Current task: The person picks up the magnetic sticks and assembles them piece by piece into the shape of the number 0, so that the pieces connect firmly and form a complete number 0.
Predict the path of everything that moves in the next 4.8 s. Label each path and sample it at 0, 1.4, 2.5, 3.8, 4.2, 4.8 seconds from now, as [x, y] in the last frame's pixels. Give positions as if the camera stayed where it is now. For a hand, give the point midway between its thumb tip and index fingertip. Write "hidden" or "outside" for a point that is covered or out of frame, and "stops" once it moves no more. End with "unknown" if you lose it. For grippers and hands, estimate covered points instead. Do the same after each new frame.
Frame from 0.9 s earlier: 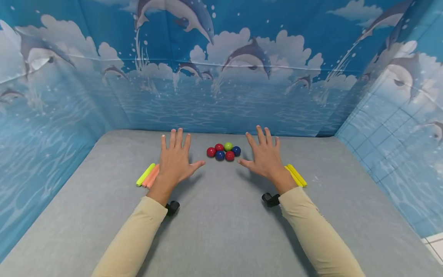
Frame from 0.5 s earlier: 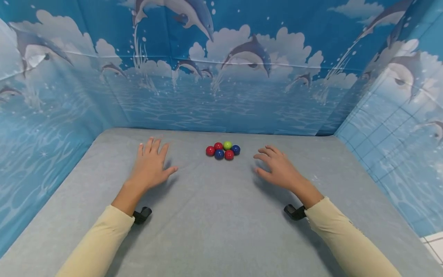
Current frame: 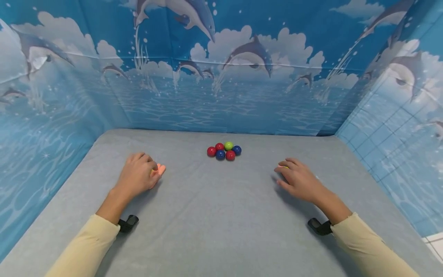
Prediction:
peach magnetic stick: [160, 171] [166, 179] [196, 171] [227, 169] [230, 166] [231, 168]
left hand: [164, 174] [167, 181] [201, 173] [229, 170] stops
right hand: [283, 176] [284, 179] [279, 179] [264, 166] [257, 157] [246, 150]

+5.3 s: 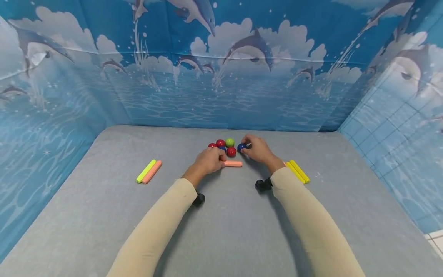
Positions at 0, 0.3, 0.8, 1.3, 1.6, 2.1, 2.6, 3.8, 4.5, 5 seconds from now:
blue magnetic ball: [242, 148] [248, 152] [249, 157] [250, 160] [248, 160] stops
left hand: [232, 164] [231, 164] [233, 161] [231, 159] [231, 160] [233, 160] [233, 160] [213, 148] [218, 148] [217, 150]
right hand: [248, 146] [253, 151] [253, 156] [256, 160] [253, 160] stops

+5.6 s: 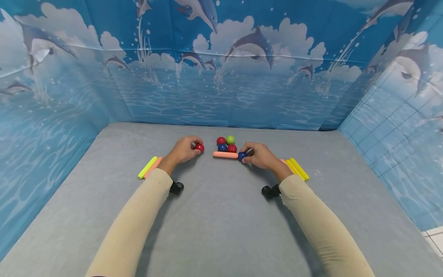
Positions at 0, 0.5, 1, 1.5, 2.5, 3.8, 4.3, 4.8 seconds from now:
lime green magnetic stick: [148, 168] [148, 168] [148, 168] [148, 168] [148, 168] [147, 168] [145, 170] [139, 165]
red magnetic ball: [199, 148] [203, 150] [205, 151] stops
left hand: [209, 148] [212, 149] [214, 150] [216, 152] [215, 151] [160, 160] [158, 163] [151, 159]

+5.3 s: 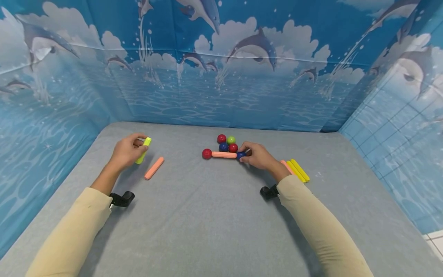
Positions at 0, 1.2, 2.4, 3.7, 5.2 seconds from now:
lime green magnetic stick: [143, 151] [199, 168] [205, 165] [210, 165] [210, 165]
left hand: [155, 142] [209, 158] [214, 157] [214, 150] [218, 149]
right hand: [246, 157] [246, 157] [246, 157] [247, 157] [246, 146]

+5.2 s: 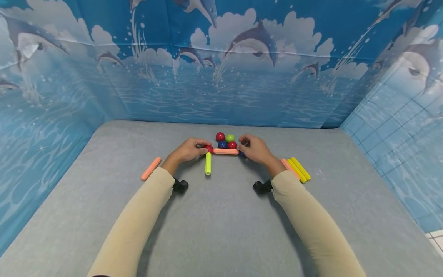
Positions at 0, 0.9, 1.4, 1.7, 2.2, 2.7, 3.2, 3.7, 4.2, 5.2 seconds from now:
red magnetic ball: [233, 145] [234, 144] [238, 151] [229, 180] [224, 186] [214, 183] [211, 182] [208, 182] stops
right hand: [245, 144] [241, 143] [243, 152] [233, 179] [229, 187] [222, 184] [219, 183] [216, 183] stops

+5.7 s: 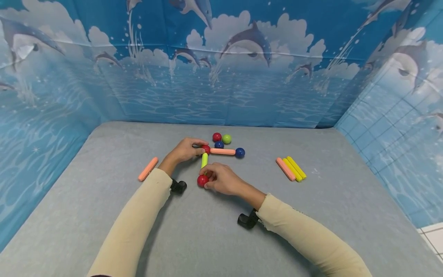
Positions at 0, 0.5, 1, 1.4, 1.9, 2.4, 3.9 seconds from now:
left hand: [213, 147] [213, 146] [213, 146] [214, 146] [214, 146] [199, 141] [162, 153]
right hand: [209, 181] [213, 177] [247, 170] [253, 170] [249, 170] [238, 158] [210, 148]

